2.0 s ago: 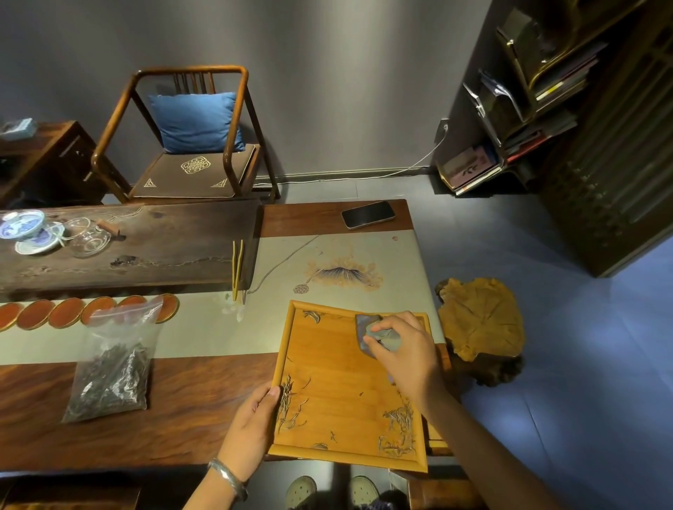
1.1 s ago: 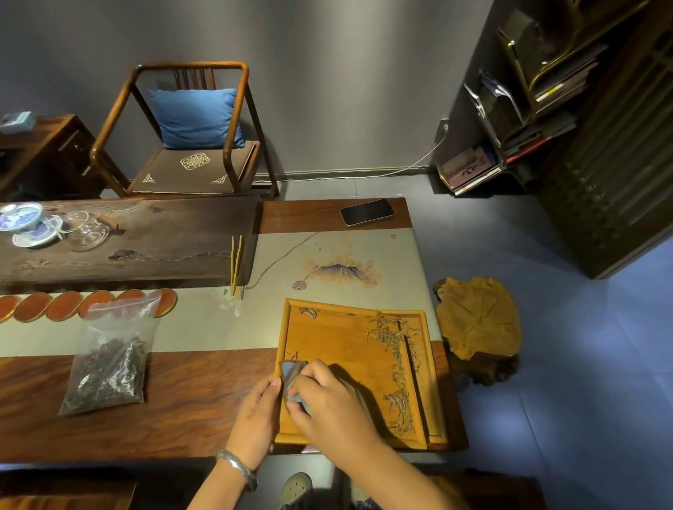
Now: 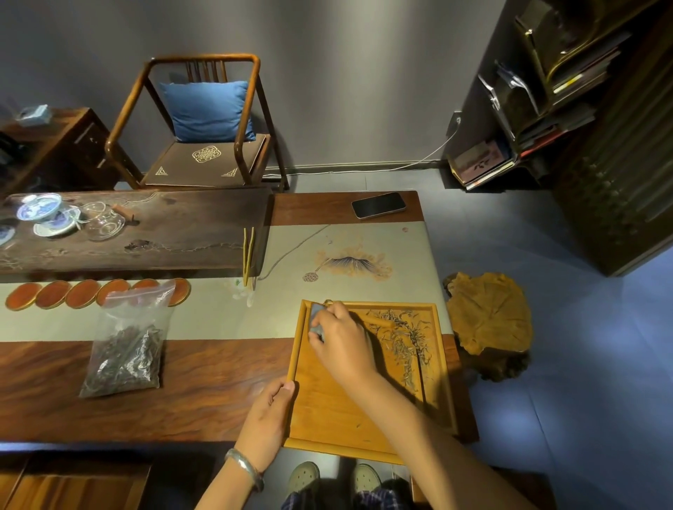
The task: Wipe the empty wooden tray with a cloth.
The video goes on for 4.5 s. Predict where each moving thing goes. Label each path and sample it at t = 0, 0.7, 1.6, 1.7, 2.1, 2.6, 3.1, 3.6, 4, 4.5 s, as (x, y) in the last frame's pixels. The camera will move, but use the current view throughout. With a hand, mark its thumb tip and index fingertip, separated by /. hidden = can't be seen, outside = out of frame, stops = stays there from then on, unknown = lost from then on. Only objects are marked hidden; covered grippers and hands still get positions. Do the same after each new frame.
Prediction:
shallow bamboo tray: (354, 383) (345, 383) (341, 369) (340, 371) (340, 378) (340, 370) (330, 368) (336, 382) (316, 388) (324, 381)
gray cloth: (318, 320) (383, 330) (394, 406) (394, 402) (386, 350) (361, 390) (371, 385) (392, 348) (405, 347) (377, 355)
left hand: (292, 382)/(308, 384) (281, 384)/(298, 388) (277, 370)/(294, 377) (275, 372)/(292, 377) (274, 377)/(294, 382) (275, 370)/(293, 378) (263, 367)/(279, 380) (269, 375)/(287, 386) (244, 386)/(265, 393) (251, 380)/(273, 382)
right hand: (313, 329)/(316, 321) (378, 336)/(380, 330) (399, 425)/(399, 417) (398, 417)/(399, 413) (389, 362)/(388, 356) (355, 405)/(358, 394) (371, 400)/(374, 395) (388, 357)/(389, 350) (396, 341)/(399, 337) (371, 361)/(374, 355)

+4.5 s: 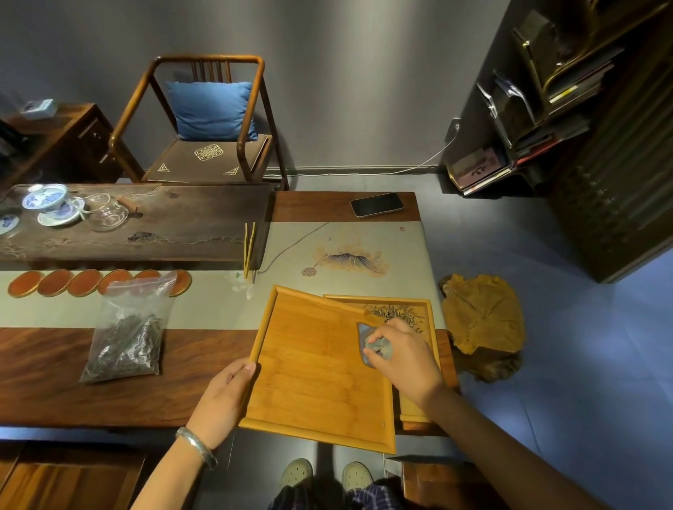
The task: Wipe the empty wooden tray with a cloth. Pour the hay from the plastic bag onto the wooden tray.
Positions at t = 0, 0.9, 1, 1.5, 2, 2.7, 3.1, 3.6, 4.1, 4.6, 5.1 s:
shallow bamboo tray: (321, 367) (304, 353) (300, 357) (249, 356) (243, 357) (228, 349) (230, 352) (249, 354) stops
gray cloth: (372, 344) (376, 320) (390, 328) (332, 253) (311, 262) (314, 267) stops
clear plastic zip bag: (129, 328) (129, 328) (129, 328) (129, 328) (129, 328) (129, 328) (129, 328) (129, 328) (128, 326) (152, 332) (120, 323)
bunch of dry hay: (125, 348) (125, 348) (125, 348) (125, 348) (125, 348) (125, 348) (125, 348) (125, 348) (131, 344) (152, 350) (117, 341)
left hand: (251, 363)/(272, 366) (230, 357)/(251, 358) (224, 363)/(245, 363) (171, 372)/(185, 371) (170, 375)/(187, 371) (151, 352)/(165, 354) (153, 353)/(162, 362) (174, 362)/(175, 371) (86, 328)/(89, 318) (100, 296)/(96, 292) (69, 288)/(57, 271)
right hand: (367, 349)/(370, 344) (369, 326)/(372, 319) (381, 324)/(383, 320) (332, 265)/(326, 241) (303, 276)/(307, 257) (271, 321)/(274, 322) (268, 336)/(268, 332) (284, 336)/(288, 328) (214, 299)/(223, 287) (144, 280)/(143, 288) (107, 273)/(106, 282)

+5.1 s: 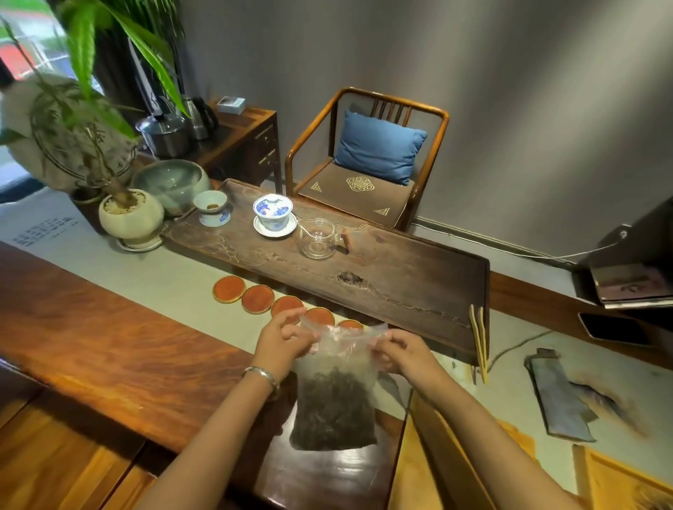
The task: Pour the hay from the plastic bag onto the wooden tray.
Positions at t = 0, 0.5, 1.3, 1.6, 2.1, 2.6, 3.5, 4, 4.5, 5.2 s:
clear plastic zip bag: (335, 386) (357, 388) (372, 403) (375, 406) (372, 407) (376, 404) (404, 407) (431, 408) (463, 462) (468, 495)
bunch of dry hay: (334, 411) (359, 408) (374, 430) (377, 436) (368, 427) (376, 431) (376, 422) (412, 453) outside outside
left hand: (317, 336)/(307, 310) (349, 359)/(341, 318) (381, 367)/(372, 393) (371, 377)/(380, 395) (338, 392)/(329, 413) (387, 398)/(367, 435) (338, 422)/(349, 385) (412, 409)/(403, 381) outside/(450, 505) outside
right hand: (373, 339)/(365, 348) (372, 357)/(368, 370) (378, 391)/(378, 391) (374, 397)/(376, 401) (423, 377)/(425, 386) (406, 383)/(410, 390) (369, 452)/(385, 416) (444, 435)/(453, 404) (507, 505)/(491, 492) outside

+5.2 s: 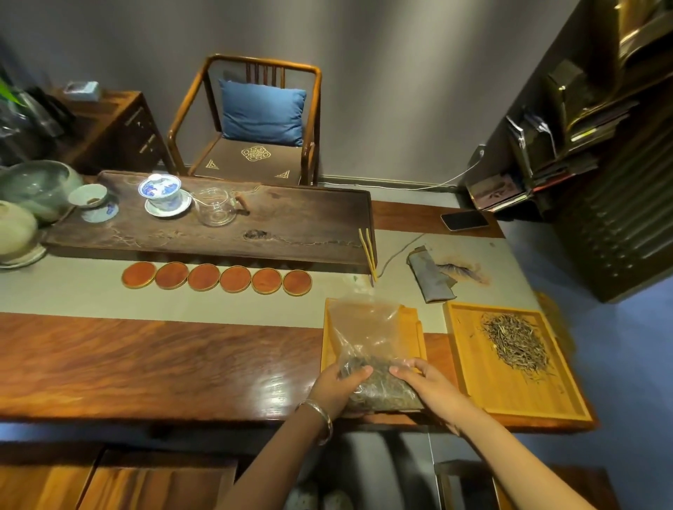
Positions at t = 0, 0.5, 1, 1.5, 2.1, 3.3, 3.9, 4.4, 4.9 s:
clear plastic zip bag: (373, 355) (378, 369) (380, 366) (382, 364) (391, 364) (397, 364) (402, 365) (407, 369) (410, 378)
bunch of dry hay: (379, 386) (382, 394) (383, 388) (385, 377) (389, 374) (383, 356) (377, 347) (371, 342) (367, 340)
left hand: (372, 368)/(366, 359) (379, 365)/(372, 374) (381, 364)/(369, 379) (384, 358)/(361, 372) (394, 360)/(370, 372) (398, 365)/(373, 379) (397, 366)/(378, 383) (401, 374)/(376, 378) (390, 363)/(377, 376)
right hand: (388, 366)/(391, 364) (395, 366)/(394, 382) (395, 366)/(396, 380) (399, 351)/(404, 370) (407, 347)/(405, 371) (410, 364)/(413, 362) (416, 360)/(417, 360) (420, 344)/(416, 368) (407, 360)/(405, 368)

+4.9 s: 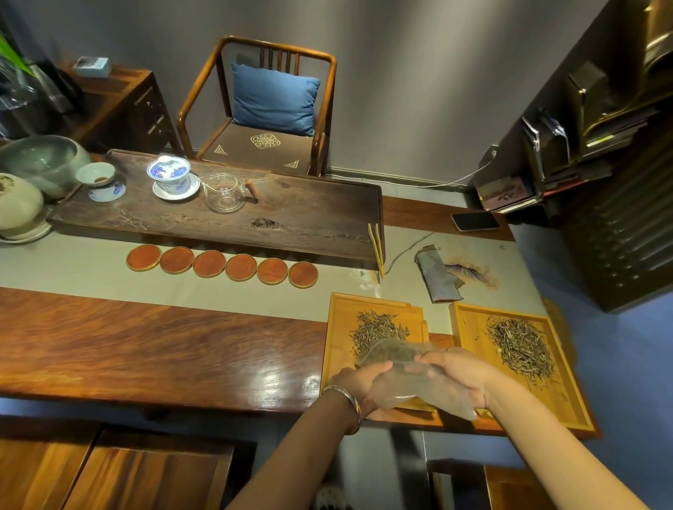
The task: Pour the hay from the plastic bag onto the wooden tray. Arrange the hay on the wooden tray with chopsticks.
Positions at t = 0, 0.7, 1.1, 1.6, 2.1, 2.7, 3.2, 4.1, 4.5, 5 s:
clear plastic zip bag: (415, 379) (423, 388) (433, 382) (423, 375) (426, 383) (417, 407) (393, 372) (271, 324) (273, 307) (269, 307)
left hand: (397, 363)/(382, 374) (386, 368)/(397, 375) (397, 369)/(403, 368) (396, 349)/(383, 350) (396, 353)/(371, 338) (394, 379)/(381, 350) (371, 344)/(364, 336) (236, 295)/(248, 289) (262, 265)/(266, 257) (330, 312)/(330, 304)
right hand: (414, 361)/(411, 368) (429, 367)/(422, 368) (437, 356)/(427, 359) (428, 346)/(421, 354) (436, 345)/(429, 356) (435, 361)/(430, 365) (429, 341)/(420, 347) (301, 292)/(303, 292) (377, 251)/(392, 248) (383, 250)/(389, 252)

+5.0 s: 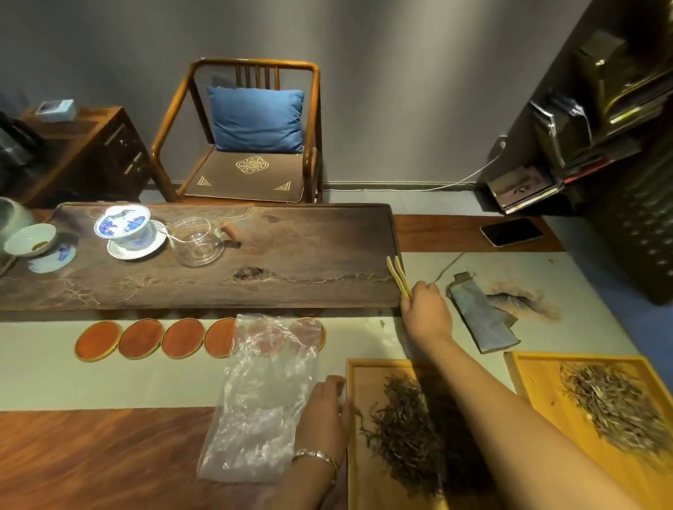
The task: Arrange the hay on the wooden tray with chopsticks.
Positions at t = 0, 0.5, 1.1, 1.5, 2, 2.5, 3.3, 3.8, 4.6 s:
bamboo chopsticks: (402, 284) (472, 457) (436, 475) (421, 494) (470, 490) outside outside (402, 500) (427, 447)
bunch of dry hay: (410, 433) (410, 433) (422, 464) (419, 464) (415, 465) (416, 466) (411, 482) (413, 475) (408, 462)
left hand: (348, 393)/(347, 379) (357, 429)/(360, 409) (348, 460)/(351, 419) stops
right hand: (407, 293)/(415, 293) (487, 503)/(492, 502) outside outside outside outside outside outside (442, 490)/(446, 479)

